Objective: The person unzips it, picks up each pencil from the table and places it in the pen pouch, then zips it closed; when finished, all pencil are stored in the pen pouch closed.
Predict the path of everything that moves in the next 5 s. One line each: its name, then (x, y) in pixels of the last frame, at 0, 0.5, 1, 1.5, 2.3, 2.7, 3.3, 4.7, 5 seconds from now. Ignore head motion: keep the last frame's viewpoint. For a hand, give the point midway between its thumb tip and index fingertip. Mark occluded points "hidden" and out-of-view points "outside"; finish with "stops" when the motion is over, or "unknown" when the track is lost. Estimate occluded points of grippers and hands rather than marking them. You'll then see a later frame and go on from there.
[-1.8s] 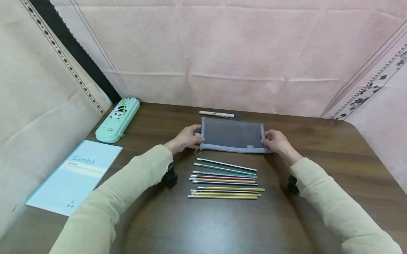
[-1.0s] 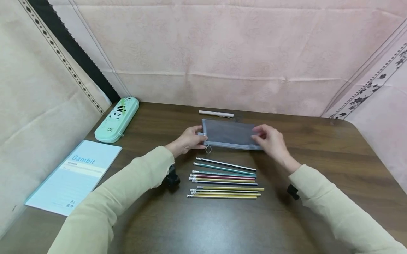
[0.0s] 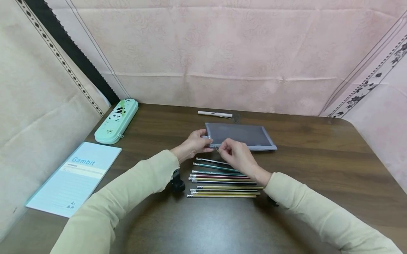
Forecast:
gray mesh pen pouch: (240, 136) (230, 135) (223, 134) (228, 137) (231, 138) (231, 137) (237, 139) (271, 152) (271, 153)
black and white pencil: (224, 163) (224, 163) (224, 163) (224, 163) (224, 163) (224, 163) (224, 163) (220, 160) (227, 148)
left hand: (209, 135) (200, 136) (191, 134) (196, 135) (190, 126) (224, 148) (236, 149) (213, 159) (222, 153)
right hand: (219, 152) (246, 147) (270, 147) (265, 143) (260, 142) (261, 142) (254, 139) (269, 142) (268, 142)

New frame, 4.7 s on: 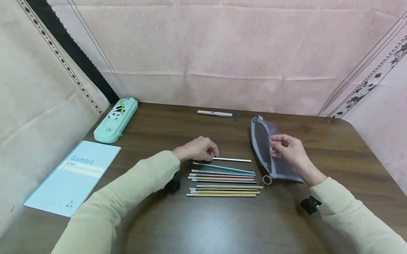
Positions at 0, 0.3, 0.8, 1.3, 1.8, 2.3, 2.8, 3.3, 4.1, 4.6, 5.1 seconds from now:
black and white pencil: (221, 159) (228, 147) (255, 149) hidden hidden hidden hidden hidden hidden hidden hidden
teal pencil: (224, 168) (224, 168) (224, 168) (224, 168) (224, 168) (221, 166) (230, 153) (252, 151) hidden hidden hidden
left hand: (213, 158) (222, 152) (253, 151) (254, 150) (222, 163) (215, 165) (229, 155) (251, 149) (243, 154) (218, 170) (213, 168)
right hand: (269, 141) (268, 141) (263, 141) stops

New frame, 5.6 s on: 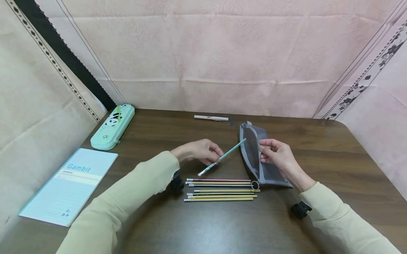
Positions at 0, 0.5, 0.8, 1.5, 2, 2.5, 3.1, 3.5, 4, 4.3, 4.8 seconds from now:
teal striped pencil: (222, 157) (248, 154) (252, 154) hidden hidden hidden hidden hidden hidden hidden hidden
red pencil: (219, 180) (219, 180) (219, 180) (219, 180) (219, 180) (212, 174) (239, 159) (251, 155) hidden hidden hidden
left hand: (219, 160) (247, 153) (251, 151) (231, 168) (218, 179) (211, 174) (241, 155) (249, 150) (246, 153) (230, 173) (218, 182)

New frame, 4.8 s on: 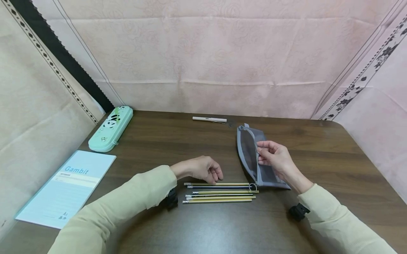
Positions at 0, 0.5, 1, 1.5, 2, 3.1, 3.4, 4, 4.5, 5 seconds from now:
yellow pencil: (217, 184) (210, 177) (234, 159) (251, 156) hidden hidden hidden hidden hidden hidden
dark blue pencil: (220, 187) (220, 187) (220, 187) (220, 187) (220, 187) (217, 183) (212, 181) (236, 158) (251, 156) hidden
left hand: (216, 183) (209, 178) (235, 157) (249, 150) (241, 156) (213, 183) (209, 180) (237, 155) (248, 151) (227, 181)

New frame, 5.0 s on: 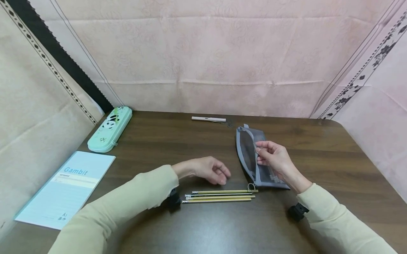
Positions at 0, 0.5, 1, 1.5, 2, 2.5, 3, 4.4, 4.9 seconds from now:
yellow pencil: (225, 191) (225, 191) (225, 191) (212, 179) (238, 156) hidden hidden hidden hidden
black pencil: (218, 194) (218, 194) (218, 194) (218, 194) (218, 194) (218, 194) (218, 194) (213, 188) (213, 169)
left hand: (226, 180) (217, 191) (216, 192) (204, 179) (237, 154) (249, 153) (227, 182) (213, 187) (217, 165)

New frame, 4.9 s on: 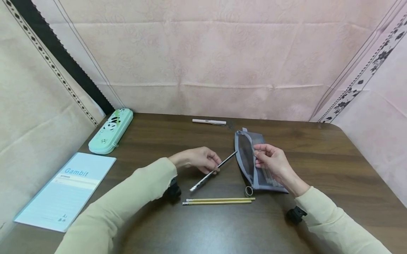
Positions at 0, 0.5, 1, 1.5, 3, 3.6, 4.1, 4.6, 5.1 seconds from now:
black pencil: (214, 171) (245, 161) hidden hidden hidden hidden hidden hidden hidden
yellow pencil: (221, 200) (221, 200) (221, 200) (221, 200) (206, 188) (235, 164) (250, 157) hidden hidden
left hand: (217, 167) (244, 154) (247, 152) (228, 186) (207, 187) (236, 158) (248, 152) (239, 168) (220, 200)

